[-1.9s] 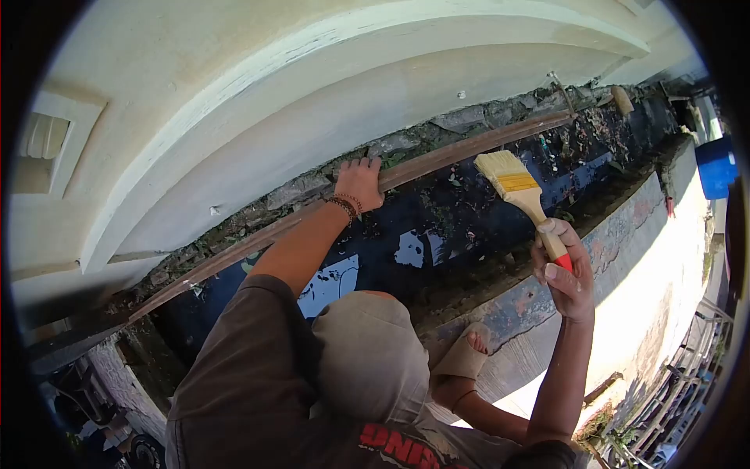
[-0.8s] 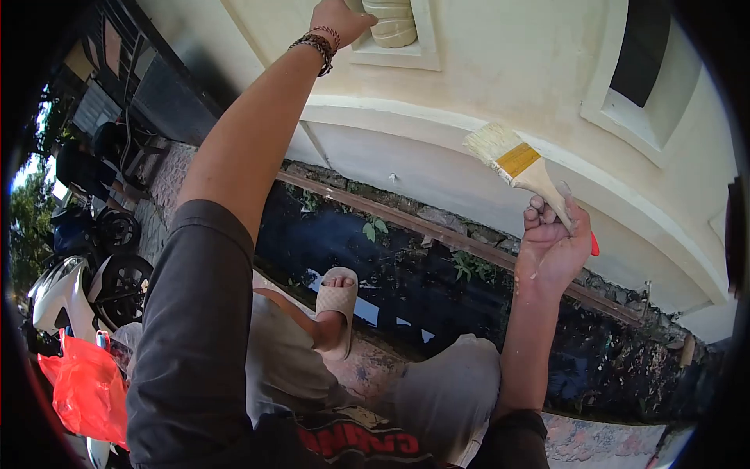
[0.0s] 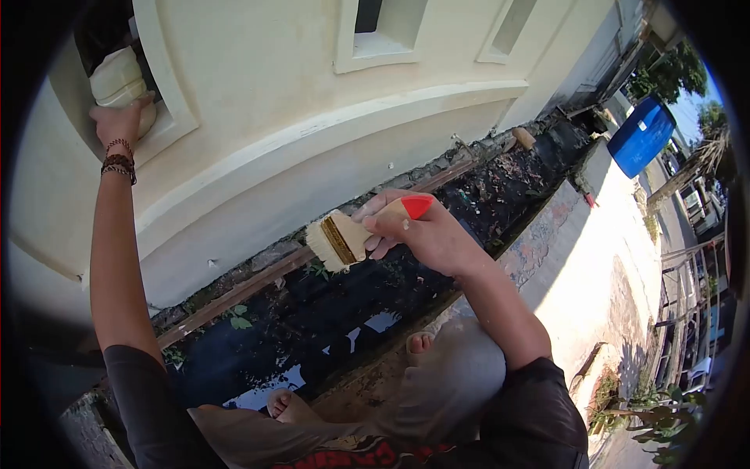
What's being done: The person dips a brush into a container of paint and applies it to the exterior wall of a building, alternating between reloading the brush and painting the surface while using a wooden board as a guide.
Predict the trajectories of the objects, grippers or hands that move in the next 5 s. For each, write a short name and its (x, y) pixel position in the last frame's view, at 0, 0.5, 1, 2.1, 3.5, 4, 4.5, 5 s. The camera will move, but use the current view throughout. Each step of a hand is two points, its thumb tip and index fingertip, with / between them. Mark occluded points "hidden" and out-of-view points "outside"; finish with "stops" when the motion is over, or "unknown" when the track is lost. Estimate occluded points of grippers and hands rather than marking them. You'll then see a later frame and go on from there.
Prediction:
wooden paintbrush with red tip: (363, 230) (395, 128) (182, 105) (248, 138) (264, 124) (258, 130) (463, 89) (472, 164)
cut plastic paint container: (122, 89) (106, 131) (189, 184) (262, 198) (251, 201) (243, 192) (238, 205) (258, 210)
left hand: (150, 93)/(106, 105) (137, 157)/(91, 149) (207, 216)/(148, 190) (274, 206)/(222, 194) (261, 214)/(214, 201) (258, 214)/(210, 199) (273, 213)/(223, 203) (301, 222)/(259, 205)
right hand: (370, 218)/(364, 225) (470, 85)/(426, 97) outside/(198, 28) (207, 99)/(248, 118) (268, 47)/(271, 73) (250, 80)/(257, 90) (499, 100)/(484, 93) (485, 168)/(484, 163)

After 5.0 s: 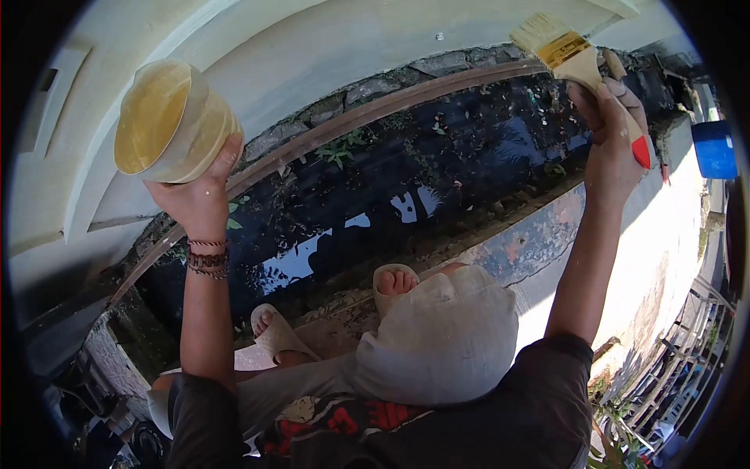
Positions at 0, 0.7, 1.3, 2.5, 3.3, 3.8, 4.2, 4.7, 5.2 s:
wooden paintbrush with red tip: (582, 73) (488, 136) (505, 122) (76, 212) (109, 205) (72, 215) (95, 231) (87, 196) (97, 187)
cut plastic paint container: (176, 124) (180, 134) (188, 166) (196, 147) (159, 178) (160, 168) (152, 179) (158, 147) (152, 145)
left hand: (236, 133)/(171, 120) (242, 149)/(197, 129) (239, 183)/(201, 162) (218, 159)/(151, 139) (179, 165)/(105, 169) (188, 158)/(106, 163) (185, 162)/(94, 169) (189, 182)/(129, 135) (185, 183)/(126, 133)
right hand: (606, 92)/(604, 81) (505, 140)/(501, 136) (539, 131)/(537, 129) (71, 207)/(70, 186) (102, 225)/(114, 185) (81, 237)/(67, 205) (118, 245)/(83, 231) (121, 223)/(82, 211) (151, 235)/(100, 228)

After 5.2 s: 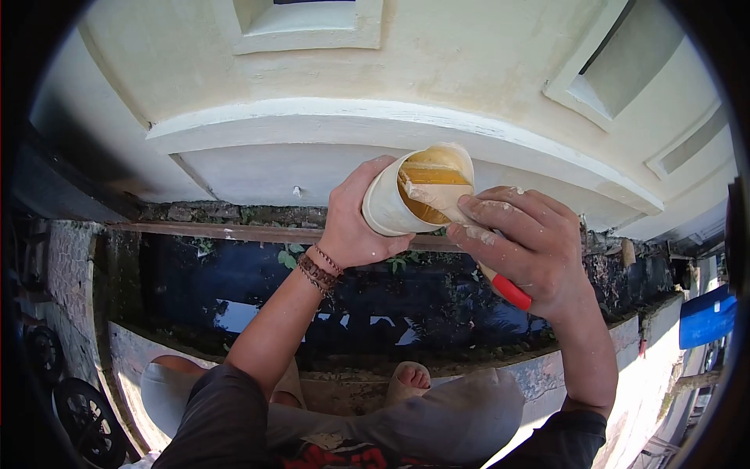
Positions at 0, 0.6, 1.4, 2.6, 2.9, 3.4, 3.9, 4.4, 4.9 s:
wooden paintbrush with red tip: (455, 205) (467, 208) (491, 236) (565, 277) (608, 242) (605, 225) (614, 220) (604, 204) (567, 202)
cut plastic paint container: (416, 191) (411, 212) (439, 217) (468, 256) (455, 236) (446, 254) (455, 260) (461, 261) (464, 262)
left hand: (414, 231)/(404, 163) (408, 235)/(401, 171) (434, 259)/(437, 193) (464, 296)/(468, 241) (461, 286)/(458, 231) (459, 299)/(441, 237) (468, 304)/(450, 245) (475, 305)/(456, 246) (477, 304)/(460, 246)
right hand: (476, 262)/(460, 233) (475, 219)/(481, 198) (502, 269)/(499, 256) (577, 289)/(575, 281) (611, 242)/(610, 237) (594, 223)/(599, 223) (604, 216)/(610, 215) (595, 207)/(602, 204) (557, 216)/(566, 212)

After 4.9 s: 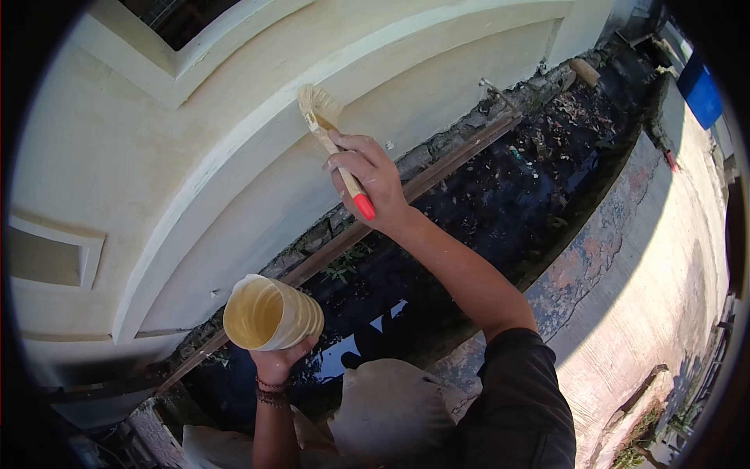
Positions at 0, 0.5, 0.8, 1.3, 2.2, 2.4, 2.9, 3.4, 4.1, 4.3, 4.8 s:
wooden paintbrush with red tip: (332, 144) (455, 69) (321, 185) (331, 115) (347, 135) (461, 97) (339, 118) (258, 237) (258, 197) (338, 138) (193, 257)
cut plastic paint container: (272, 314) (266, 322) (269, 323) (256, 331) (251, 332) (250, 338) (240, 343) (234, 344) (215, 348) (201, 344) (157, 327)
left hand: (313, 343)/(268, 296) (308, 350)/(262, 307) (312, 350)/(266, 305) (298, 355)/(254, 314) (295, 358)/(250, 318) (294, 361)/(249, 322) (285, 365)/(238, 328) (281, 364)/(232, 325) (255, 366)/(212, 333) (241, 363)/(198, 331) (186, 343)/(151, 322)
right hand: (340, 170)/(334, 161) (446, 82)/(449, 72) (338, 207)/(332, 203) (330, 148)/(321, 140) (357, 148)/(360, 143) (448, 108)/(456, 107) (351, 127)/(355, 123) (272, 252)/(270, 250) (267, 212)/(268, 208) (336, 151)/(339, 154) (200, 268)/(205, 253)

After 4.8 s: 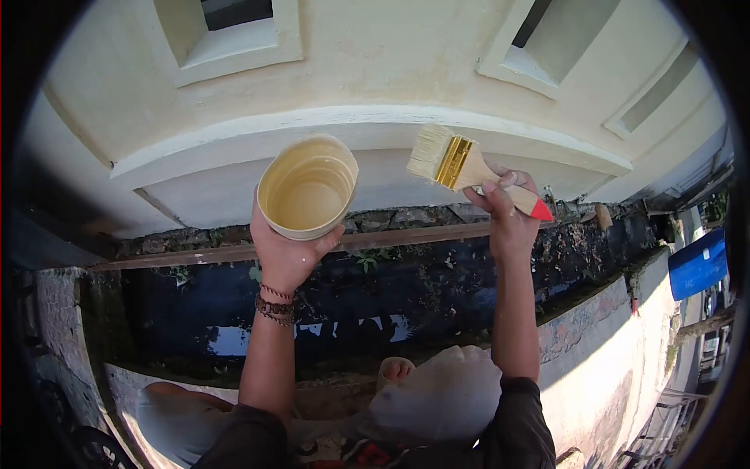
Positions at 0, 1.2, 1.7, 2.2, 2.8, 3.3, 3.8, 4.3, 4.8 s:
wooden paintbrush with red tip: (475, 171) (249, 217) (250, 212) (254, 208) (271, 224) (238, 217) (272, 200) (306, 186) (316, 186)
cut plastic paint container: (307, 188) (272, 214) (269, 222) (272, 219) (283, 211) (257, 193) (283, 215) (297, 214) (282, 226)
left hand: (341, 227)/(298, 178) (293, 216)/(226, 191) (288, 215)/(220, 197) (293, 218)/(224, 188) (311, 229)/(242, 182) (287, 237)/(237, 178) (294, 235)/(251, 187) (314, 239)/(275, 191) (313, 256)/(284, 209)
right hand: (489, 184)/(498, 179) (234, 227)/(258, 205) (235, 225)/(259, 202) (252, 238)/(249, 202) (285, 240)/(257, 222) (273, 249)/(234, 229) (272, 182)/(276, 157) (304, 169)/(309, 152) (306, 192)/(307, 159)

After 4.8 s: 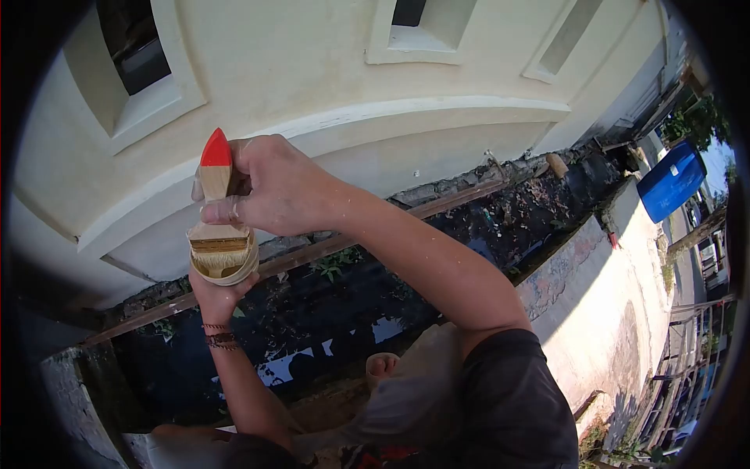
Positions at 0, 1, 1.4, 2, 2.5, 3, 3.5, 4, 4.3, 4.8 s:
wooden paintbrush with red tip: (219, 211) (402, 167) (379, 167) (338, 167) (253, 211) (332, 156) (388, 166) (303, 193) (425, 161) (335, 181)
cut plastic paint container: (224, 256) (245, 258) (232, 267) (215, 277) (213, 280) (207, 288) (201, 291) (210, 286) (215, 283) (211, 276)
left hand: (257, 275)/(222, 239) (281, 288)/(241, 245) (270, 294)/(230, 255) (253, 302)/(213, 265) (251, 304)/(212, 268) (246, 312)/(209, 279) (239, 314)/(200, 280) unknown
right hand: (210, 218)/(209, 191) (391, 183)/(396, 174) (377, 183)/(381, 177) (340, 179)/(343, 171) (267, 226)/(260, 217) (321, 178)/(316, 170) (374, 175)/(376, 175) (306, 213)/(308, 207) (416, 165)/(418, 165) (332, 199)/(338, 197)

